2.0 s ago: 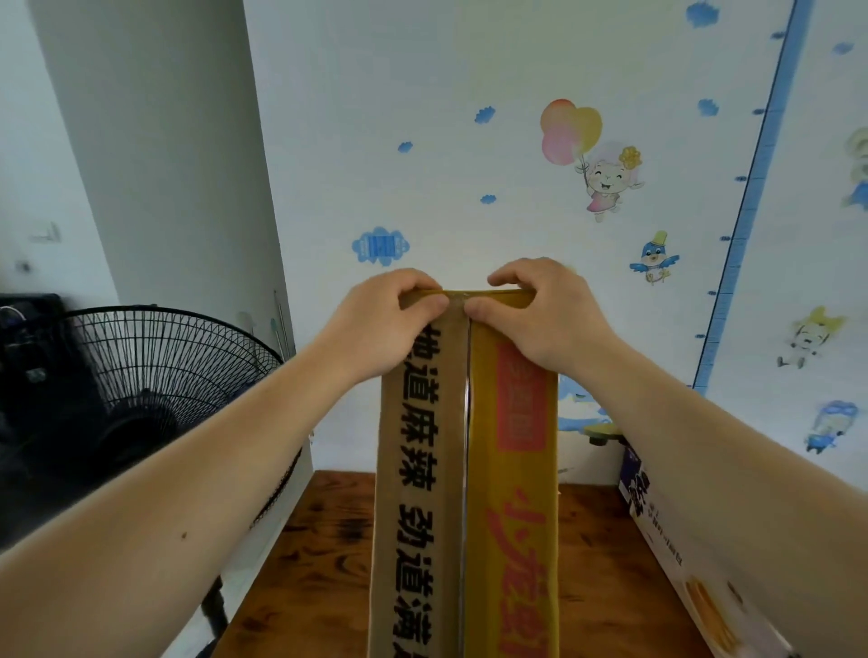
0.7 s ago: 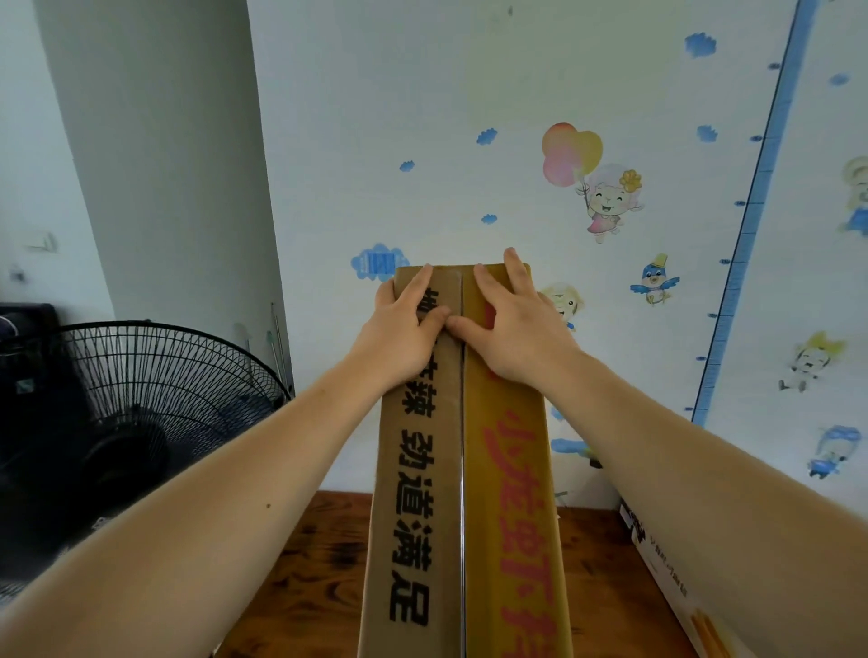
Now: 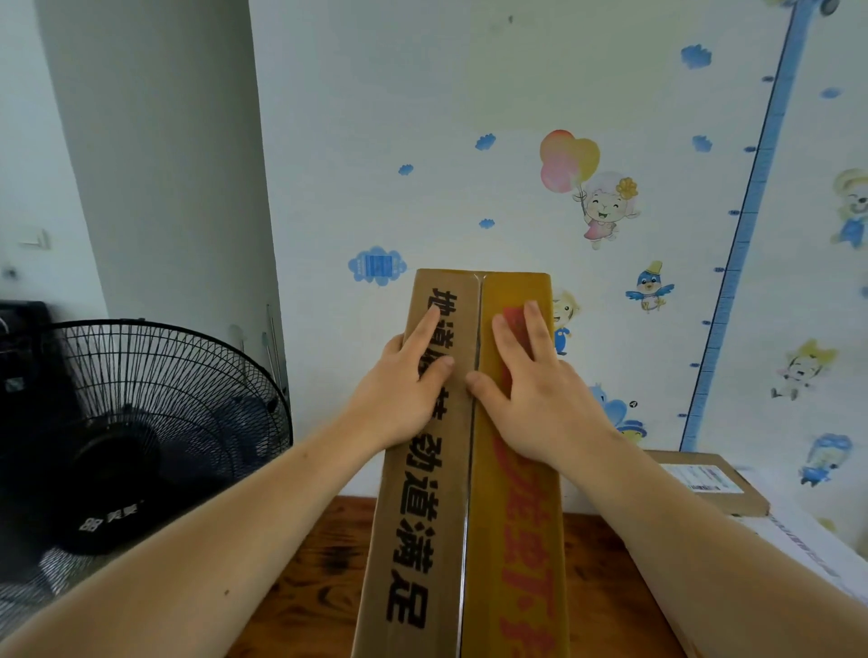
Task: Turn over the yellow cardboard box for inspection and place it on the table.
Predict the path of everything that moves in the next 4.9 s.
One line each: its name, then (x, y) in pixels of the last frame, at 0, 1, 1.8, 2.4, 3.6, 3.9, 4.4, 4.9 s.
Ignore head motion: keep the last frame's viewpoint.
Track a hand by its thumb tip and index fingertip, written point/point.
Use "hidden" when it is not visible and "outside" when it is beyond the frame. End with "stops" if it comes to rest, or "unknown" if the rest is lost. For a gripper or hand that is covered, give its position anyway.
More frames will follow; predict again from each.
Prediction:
yellow cardboard box: (468, 486) (463, 498) (455, 500) (448, 498) (451, 526) (450, 539) (446, 581) (448, 616)
left hand: (450, 348)/(435, 296) (439, 353)/(418, 324) (432, 374)/(413, 354) (413, 379)/(413, 388) (429, 413)/(427, 400) (429, 436)/(425, 418) (438, 449)/(432, 423) (431, 517)/(435, 480)
right hand: (465, 369)/(498, 308) (448, 351)/(472, 326) (448, 375)/(454, 367) (441, 377)/(445, 365) (453, 415)/(454, 423) (442, 441)/(455, 448) (452, 460)/(449, 452) (470, 505)/(467, 517)

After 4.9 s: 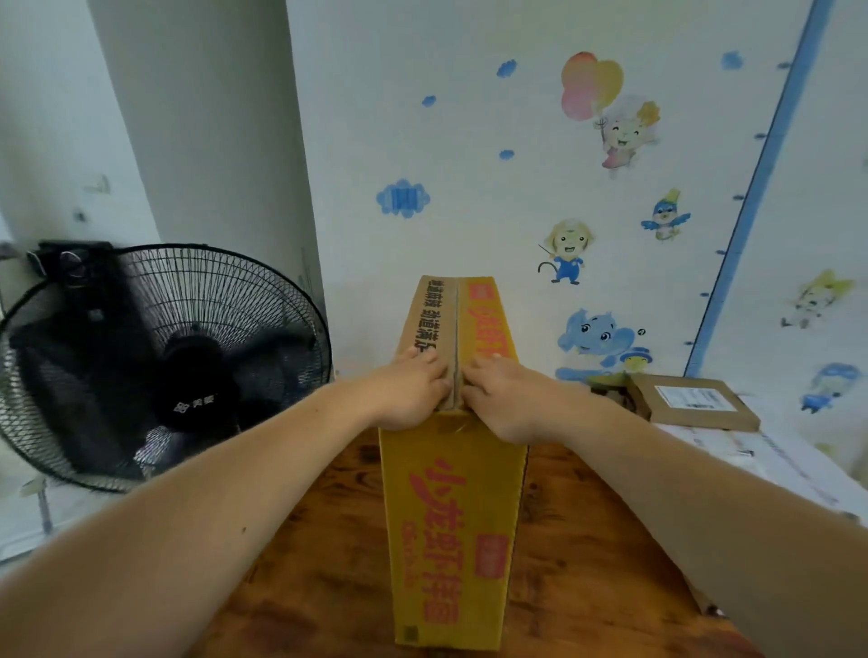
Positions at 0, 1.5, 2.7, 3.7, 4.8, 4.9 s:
yellow cardboard box: (452, 454) (423, 453) (387, 454) (382, 451) stops
left hand: (440, 384)/(446, 364) (455, 369)/(422, 340) (393, 432)/(379, 334) (377, 438)/(388, 350) (361, 435)/(371, 354) (363, 435)/(371, 353)
right hand: (470, 376)/(470, 391) (424, 458)/(468, 372) (399, 537)/(434, 449) (428, 589)/(463, 512) (433, 605)/(473, 527) (439, 604)/(478, 526)

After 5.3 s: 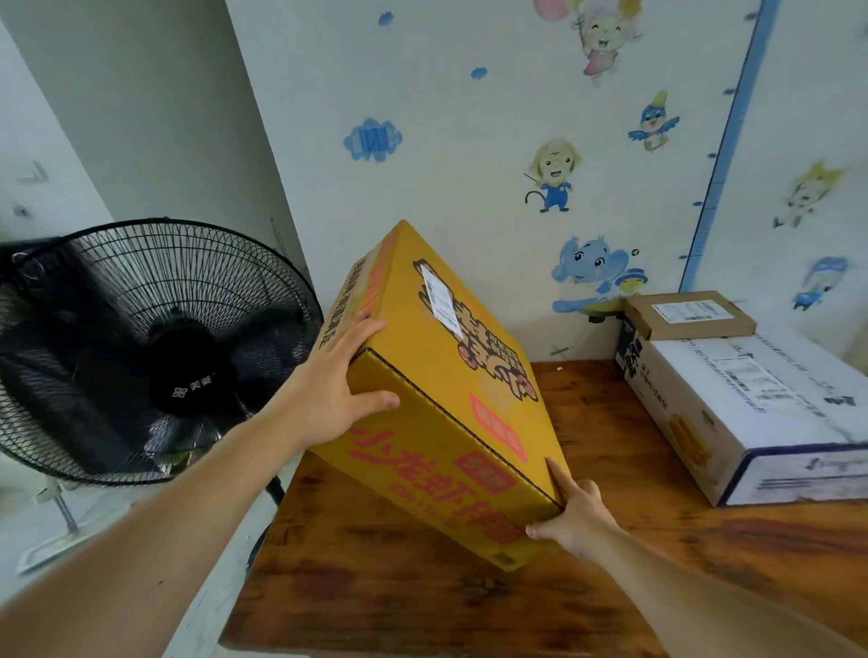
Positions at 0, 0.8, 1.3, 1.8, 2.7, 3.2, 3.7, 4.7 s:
yellow cardboard box: (434, 396) (463, 407) (485, 420) (497, 436) (499, 443) (526, 428) (552, 417) (575, 404)
left hand: (402, 398)/(390, 315) (409, 431)/(387, 350) (403, 472)/(371, 393) (406, 513)/(370, 438) (418, 483)/(368, 448) (452, 462)/(406, 430) (479, 453)/(432, 421) (525, 443)/(494, 406)
right hand: (524, 531)/(546, 455) (566, 526)/(582, 454) (591, 523)/(607, 450) (601, 524)/(612, 452) (578, 494)/(600, 450) (608, 473)/(630, 432) (634, 460)/(656, 424) (661, 445)/(680, 415)

